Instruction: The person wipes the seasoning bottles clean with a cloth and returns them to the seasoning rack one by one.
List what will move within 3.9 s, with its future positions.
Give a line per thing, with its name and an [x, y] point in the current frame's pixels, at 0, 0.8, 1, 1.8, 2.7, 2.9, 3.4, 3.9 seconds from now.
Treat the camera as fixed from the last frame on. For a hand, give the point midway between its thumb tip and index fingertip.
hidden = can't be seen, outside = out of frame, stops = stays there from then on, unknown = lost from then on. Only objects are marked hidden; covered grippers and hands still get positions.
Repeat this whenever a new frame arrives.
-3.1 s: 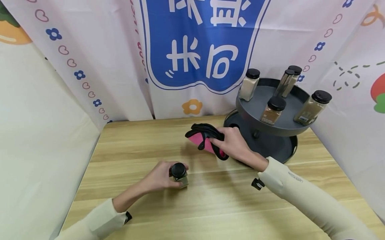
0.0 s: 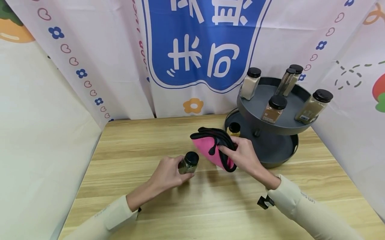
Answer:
black-lidded jar of green seasoning: [189, 163] [196, 162] [196, 161] [197, 161] [195, 160] [196, 160] stops
pink and black cloth: [214, 147] [206, 147] [206, 147] stops
right hand: [213, 146] [202, 149] [203, 148] stops

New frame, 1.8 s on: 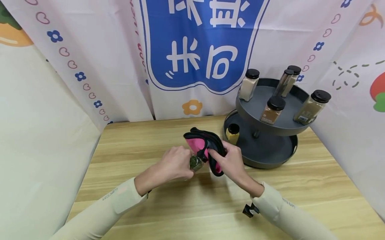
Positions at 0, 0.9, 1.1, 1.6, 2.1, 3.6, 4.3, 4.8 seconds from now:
black-lidded jar of green seasoning: [196, 163] [195, 161] [196, 162] [197, 163] [198, 162] [196, 166] [190, 180] [188, 183]
pink and black cloth: [206, 147] [206, 148] [205, 147] [206, 146] [206, 146] [212, 145] [215, 150] [213, 151]
left hand: [181, 168] [180, 167] [181, 168] [184, 169] [183, 168] [191, 175] [188, 185] [187, 188]
right hand: [203, 149] [203, 149] [202, 148] [204, 147] [205, 148] [211, 145] [214, 151] [213, 153]

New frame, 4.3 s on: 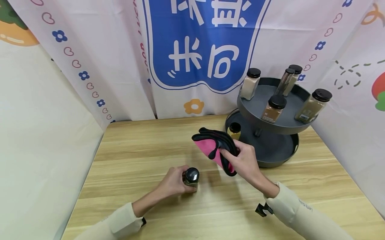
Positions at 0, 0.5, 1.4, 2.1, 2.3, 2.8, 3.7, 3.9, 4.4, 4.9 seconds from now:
black-lidded jar of green seasoning: [191, 178] [189, 181] [189, 182] [191, 162] [193, 162] [194, 158] [193, 158] [194, 159] [192, 158] [193, 155]
pink and black cloth: [216, 148] [215, 149] [216, 154] [209, 160] [209, 159] [209, 158] [208, 154] [209, 159] [208, 161] [209, 157]
left hand: [190, 183] [188, 186] [188, 185] [190, 167] [192, 167] [193, 164] [193, 164] [193, 164] [191, 161] [192, 160]
right hand: [216, 149] [215, 151] [215, 155] [205, 159] [203, 158] stops

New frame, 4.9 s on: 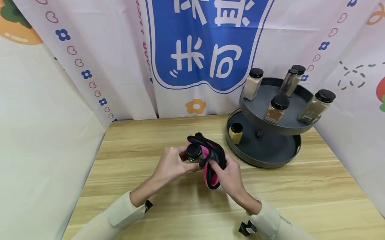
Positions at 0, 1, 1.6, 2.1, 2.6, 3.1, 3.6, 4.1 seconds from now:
black-lidded jar of green seasoning: [194, 155] [195, 156] [195, 156] [194, 155] [194, 155] [194, 156] [192, 161] [191, 168]
left hand: [194, 160] [194, 160] [193, 160] [193, 159] [193, 160] [192, 161] [191, 166] [190, 173]
right hand: [205, 156] [204, 157] [204, 156] [203, 156] [203, 155] [204, 157] [213, 154] [216, 152]

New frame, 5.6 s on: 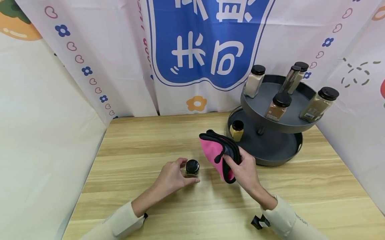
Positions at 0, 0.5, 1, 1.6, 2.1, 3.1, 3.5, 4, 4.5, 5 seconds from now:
black-lidded jar of green seasoning: [192, 170] [193, 170] [197, 169] [197, 166] [197, 161] [198, 157] [198, 158] [198, 157] [196, 156] [196, 155]
pink and black cloth: [220, 153] [220, 154] [218, 156] [216, 158] [213, 157] [213, 153] [213, 148] stops
left hand: [189, 170] [190, 174] [194, 173] [195, 170] [195, 166] [196, 160] [195, 163] [195, 162] stops
right hand: [219, 152] [218, 152] [216, 156] [214, 157] [209, 157] [209, 157] [211, 154] [210, 151] stops

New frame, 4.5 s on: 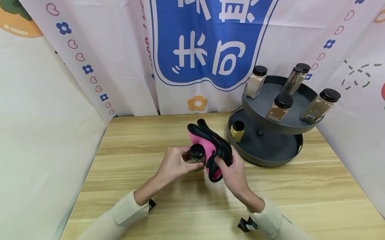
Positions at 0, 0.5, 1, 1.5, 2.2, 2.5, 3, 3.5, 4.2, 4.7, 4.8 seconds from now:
black-lidded jar of green seasoning: [197, 156] [197, 155] [197, 155] [196, 155] [197, 153] [197, 154] [197, 154] [198, 154] [195, 157] [194, 164] [195, 165]
pink and black cloth: [212, 147] [212, 147] [212, 148] [212, 149] [211, 157] [212, 148] [212, 147] [213, 148] [216, 155] [220, 152] [220, 152]
left hand: [194, 159] [193, 160] [194, 160] [194, 159] [195, 157] [195, 159] [194, 159] [195, 159] [194, 160] [193, 168] [193, 169]
right hand: [209, 153] [210, 152] [209, 151] [208, 151] [206, 157] [210, 155] [210, 154] [210, 154] [213, 158] [220, 154] [220, 154]

